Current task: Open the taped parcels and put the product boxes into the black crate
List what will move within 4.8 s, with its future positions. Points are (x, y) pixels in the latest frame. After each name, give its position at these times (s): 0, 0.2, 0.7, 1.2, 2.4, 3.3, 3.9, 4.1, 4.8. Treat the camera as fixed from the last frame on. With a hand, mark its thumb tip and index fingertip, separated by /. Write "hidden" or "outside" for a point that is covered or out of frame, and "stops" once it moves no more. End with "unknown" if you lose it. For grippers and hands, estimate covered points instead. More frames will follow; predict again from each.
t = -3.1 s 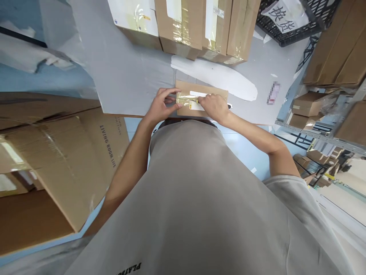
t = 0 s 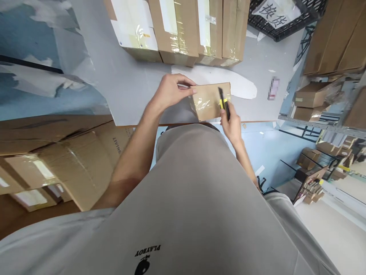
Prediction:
yellow and black utility knife: hidden (204, 110) (201, 111) (199, 115) (237, 111) (233, 104) (234, 104) (235, 110) (234, 112)
left hand: (201, 87)/(193, 89) (198, 91)/(195, 87) (200, 91)/(196, 88) (197, 95)/(199, 93) (226, 106)/(226, 104) (223, 106)/(222, 105) (226, 106)/(222, 107) stops

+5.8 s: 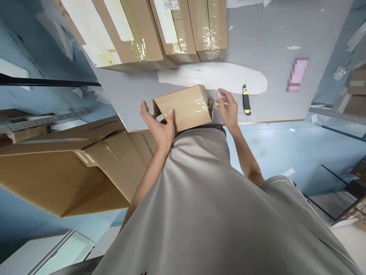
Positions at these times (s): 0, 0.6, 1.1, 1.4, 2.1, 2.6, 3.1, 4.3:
small taped cardboard parcel: (183, 108) (181, 107) (182, 107) (182, 106) (167, 101) (186, 103) (187, 102) (189, 106)
right hand: (213, 95)/(217, 87) (205, 95)/(201, 93) (206, 96)/(203, 94) (213, 92)/(209, 90) (199, 91)/(196, 101) (216, 95)/(216, 95) (207, 78)/(209, 65) (225, 106)/(222, 98)

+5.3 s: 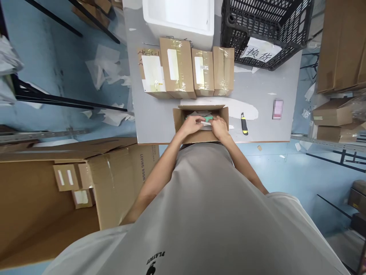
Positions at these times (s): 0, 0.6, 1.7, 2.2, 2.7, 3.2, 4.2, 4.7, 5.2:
green and pink product box: (206, 120) (206, 121) (200, 115) (201, 109) (186, 109) (176, 118) (184, 132) (179, 139) (191, 137)
left hand: (201, 125)/(206, 122) (200, 120)/(199, 120) (205, 119)/(212, 112) (203, 116)/(192, 102) (185, 106)/(163, 90) (158, 109)/(164, 111) (182, 138)/(185, 136) (185, 150)/(175, 137) (186, 152)/(180, 142)
right hand: (212, 124)/(208, 123) (216, 129)/(212, 130) (217, 131)/(212, 131) (214, 124)/(209, 123) (213, 123)/(211, 111) (195, 136)/(201, 107) (192, 112)/(201, 102) (183, 122)/(193, 107) (202, 108)/(200, 96)

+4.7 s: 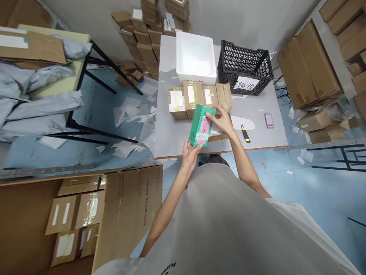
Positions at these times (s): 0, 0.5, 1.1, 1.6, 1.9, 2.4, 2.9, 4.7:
green and pink product box: (202, 126) (210, 123) (226, 110) (229, 110) (225, 109) (227, 108) (225, 106) (225, 112)
left hand: (203, 144)/(193, 138) (205, 140)/(198, 138) (226, 127)/(214, 123) (229, 126)/(223, 125) (228, 125)/(215, 123) (226, 123)/(218, 123) (228, 122)/(217, 120) (219, 112)/(220, 114)
right hand: (204, 113)/(208, 109) (215, 105)/(212, 103) (224, 96)/(226, 89) (233, 95)/(226, 93) (222, 101)/(222, 91) (230, 97)/(224, 92) (224, 100)/(225, 93) (227, 121)/(227, 113)

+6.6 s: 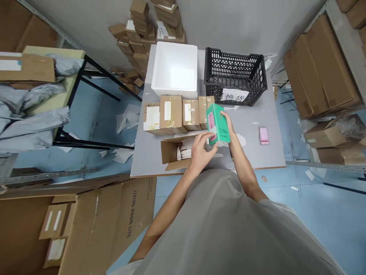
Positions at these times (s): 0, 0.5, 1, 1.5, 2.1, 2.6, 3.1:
small taped cardboard parcel: (182, 151) (182, 151) (182, 151) (182, 151) (182, 151) (186, 151) (222, 180)
green and pink product box: (218, 125) (217, 106) (218, 64) (214, 72) (217, 80) stops
left hand: (214, 143)/(214, 136) (218, 120)/(210, 112) (215, 73)/(212, 73) (215, 81)/(214, 78) (153, 136)/(150, 138) (157, 153)/(171, 154) (188, 184)/(200, 180)
right hand: (220, 109)/(218, 114) (224, 102)/(228, 98) (218, 67)/(219, 69) (211, 80)/(210, 81) (216, 136)/(217, 135) (202, 148)/(203, 149) (245, 183)/(239, 177)

